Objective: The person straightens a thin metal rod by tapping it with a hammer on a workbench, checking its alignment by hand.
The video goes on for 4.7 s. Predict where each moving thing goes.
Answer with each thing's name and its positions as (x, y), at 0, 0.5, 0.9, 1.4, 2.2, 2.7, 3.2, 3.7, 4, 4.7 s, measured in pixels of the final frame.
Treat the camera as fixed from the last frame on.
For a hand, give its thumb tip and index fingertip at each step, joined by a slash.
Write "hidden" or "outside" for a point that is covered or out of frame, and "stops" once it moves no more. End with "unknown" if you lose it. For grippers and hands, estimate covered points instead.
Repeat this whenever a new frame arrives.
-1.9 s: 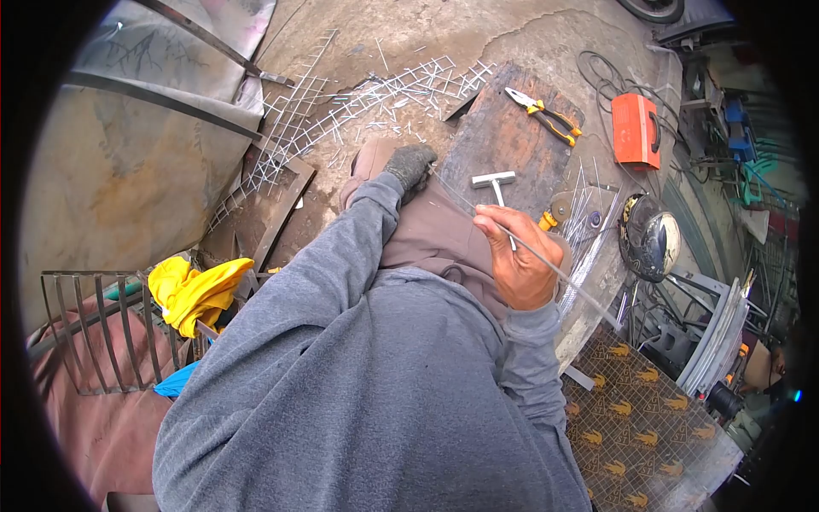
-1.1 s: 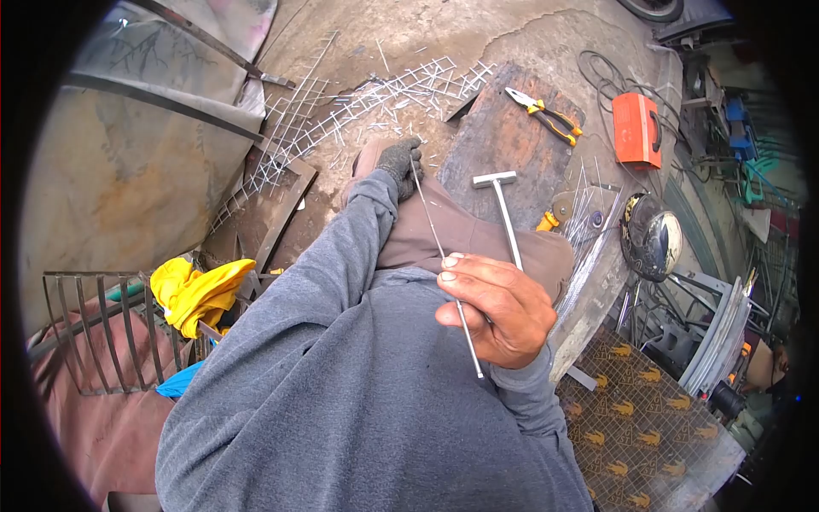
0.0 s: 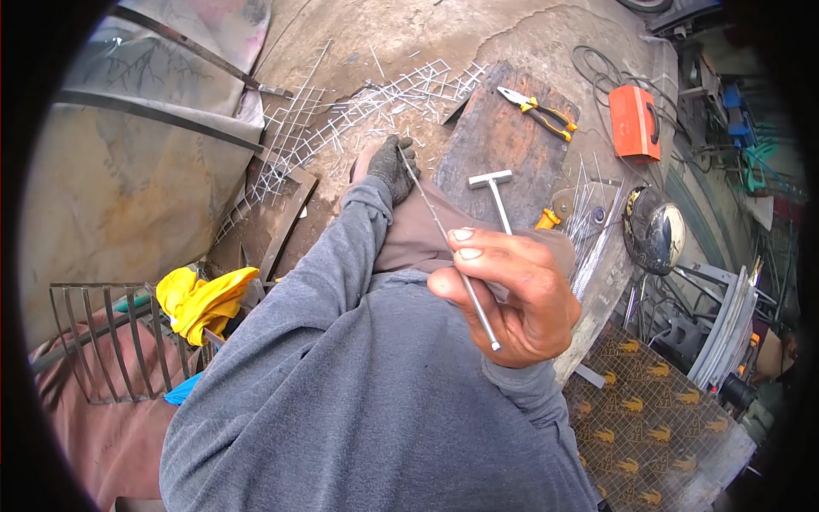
thin metal rod: (431, 210) (443, 203) (437, 211) (440, 202) (460, 204) (505, 167) (471, 151) (474, 155) stops
small silver metal hammer: (499, 205) (499, 205) (499, 205) (499, 205) (499, 205) (499, 205) (508, 207) (508, 208) (539, 163) (523, 167)
left hand: (395, 135)/(410, 142) (398, 135)/(407, 143) (406, 139)/(406, 146) (407, 138)/(409, 144) (402, 134)/(403, 141) (398, 132)/(401, 134) (407, 134)/(408, 132) (420, 141)/(422, 142) stops
right hand: (424, 280)/(469, 254) (439, 297)/(498, 257) (444, 308)/(478, 269) (458, 312)/(493, 273) (510, 280)/(539, 250) (608, 204)/(602, 200) (503, 235)/(512, 230) (507, 240)/(513, 241) (525, 210)/(524, 210) (515, 201)/(516, 208)

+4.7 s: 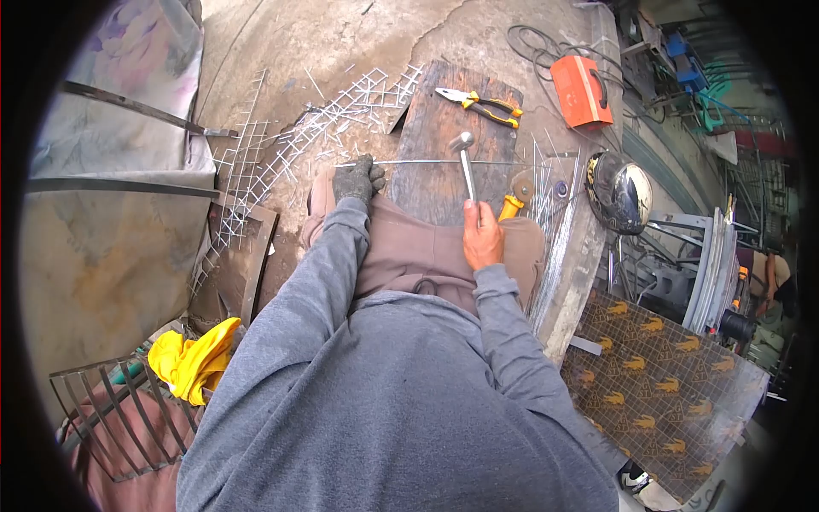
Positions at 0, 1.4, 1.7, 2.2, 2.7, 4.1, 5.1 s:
thin metal rod: (429, 161) (496, 163) (499, 159) (484, 169) (480, 168) (402, 167) (404, 167)
small silver metal hammer: (468, 177) (481, 228) (478, 223) (471, 203) (466, 198) (488, 210) (498, 196)
left hand: (369, 157)/(370, 162) (492, 215)/(487, 190) (494, 204)/(487, 195) (475, 243)/(470, 228) (478, 216)/(470, 218) (312, 159)/(309, 159) (314, 159)/(311, 160)
right hand: (471, 203)/(474, 208) (466, 233)/(470, 239) (465, 232)/(470, 239) (466, 232)/(471, 237) (464, 232)/(471, 239) (480, 240)/(480, 243) (491, 219)/(493, 230)

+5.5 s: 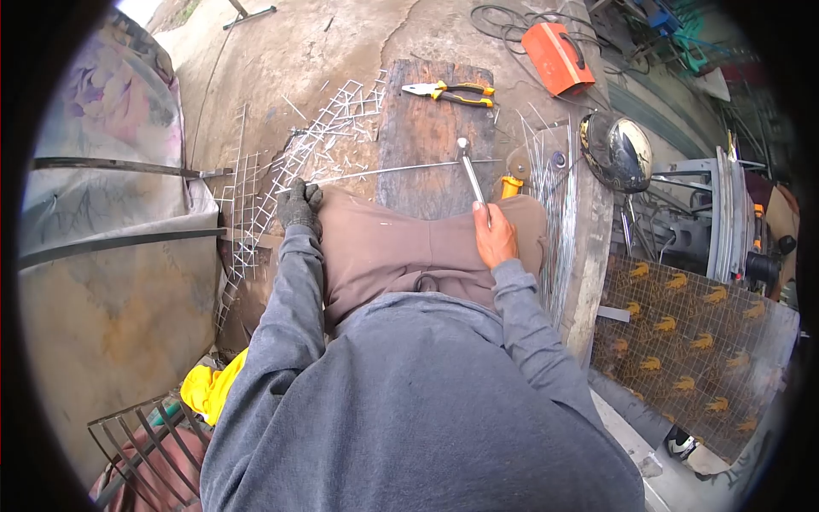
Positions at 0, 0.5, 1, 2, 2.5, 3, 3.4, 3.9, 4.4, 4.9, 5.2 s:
thin metal rod: (390, 169) (353, 141) (419, 162) (375, 153) (394, 161) (396, 160) (391, 162) (392, 161) (411, 166) (464, 181) (452, 174)
small silver metal hammer: (472, 178) (466, 197) (467, 196) (467, 196) (487, 171) (468, 165) (457, 167) (456, 167) (471, 190) stops
left hand: (299, 180)/(296, 183) (265, 176)/(258, 168) (409, 213)/(405, 189) (301, 169)/(300, 169) (309, 175)/(307, 174) (309, 175)/(307, 175) (309, 176)/(307, 175) (306, 175)/(304, 173) (334, 180)/(329, 165) (455, 223)/(454, 199) (448, 210)/(440, 193)
right hand: (477, 206)/(483, 217) (475, 225)/(483, 237) (477, 223)/(484, 237) (476, 224)/(483, 235) (486, 206)/(485, 212) (470, 195)/(477, 206) (462, 192)/(470, 203) (462, 192)/(468, 204) (477, 217)/(484, 230) stops

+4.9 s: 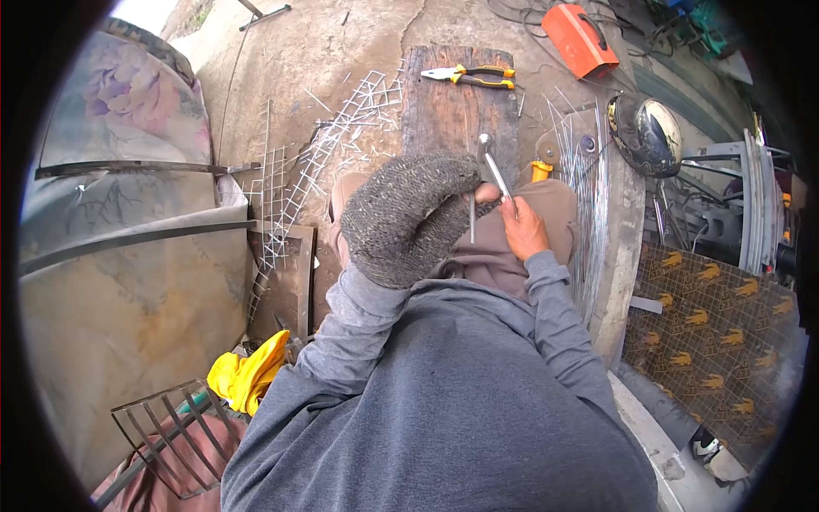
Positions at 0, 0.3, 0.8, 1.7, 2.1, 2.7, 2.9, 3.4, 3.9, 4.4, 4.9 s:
thin metal rod: (475, 154) (461, 146) (385, 116) (413, 152) (420, 146) (423, 146) (423, 146) (421, 146) (391, 139) (424, 148) (396, 150)
small silver metal hammer: (496, 173) (495, 172) (494, 174) (486, 158) (479, 148) (462, 155) (465, 152) (486, 147) (491, 151) (483, 171) (488, 171)
left hand: (469, 199)/(464, 172) (461, 185)/(449, 166) (311, 130)/(308, 128) (341, 162)/(340, 162) (343, 157)/(341, 157) (343, 156)/(341, 157) (342, 157)/(341, 159) (341, 157)/(339, 159) (319, 153)/(316, 155) (436, 204)/(427, 187) (414, 170)/(398, 156)
right hand: (503, 199)/(510, 213) (502, 198)/(511, 213) (502, 200)/(510, 212) (506, 190)/(510, 201) (495, 178)/(502, 190) (483, 177)/(492, 191) (483, 179)/(491, 192) (497, 179)/(505, 192) (503, 181)/(511, 195) (494, 202)/(506, 213) (499, 199)/(508, 212)

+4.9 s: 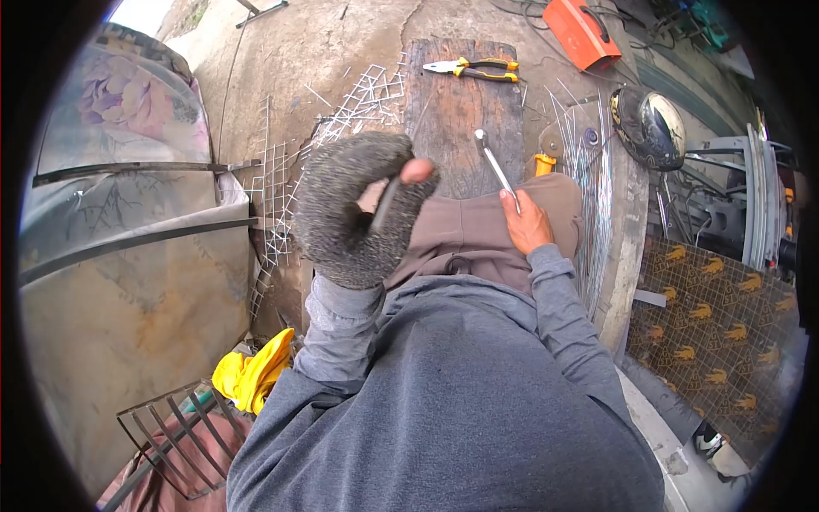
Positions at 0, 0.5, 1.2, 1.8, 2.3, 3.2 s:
thin metal rod: (404, 147) (396, 131) (437, 147) (429, 145) (428, 137) (431, 131)
small silver metal hammer: (495, 166) (492, 166) (447, 165) stops
left hand: (423, 168)/(406, 153) (400, 156)/(376, 141) (444, 206)/(442, 184) (431, 195)/(423, 178) (429, 181)/(420, 167) (439, 176)/(426, 158)
right hand: (505, 194)/(513, 206) (502, 196)/(512, 206) (445, 131)/(450, 118) (430, 118)/(435, 108) (435, 115)/(438, 97) (448, 125)/(453, 106)

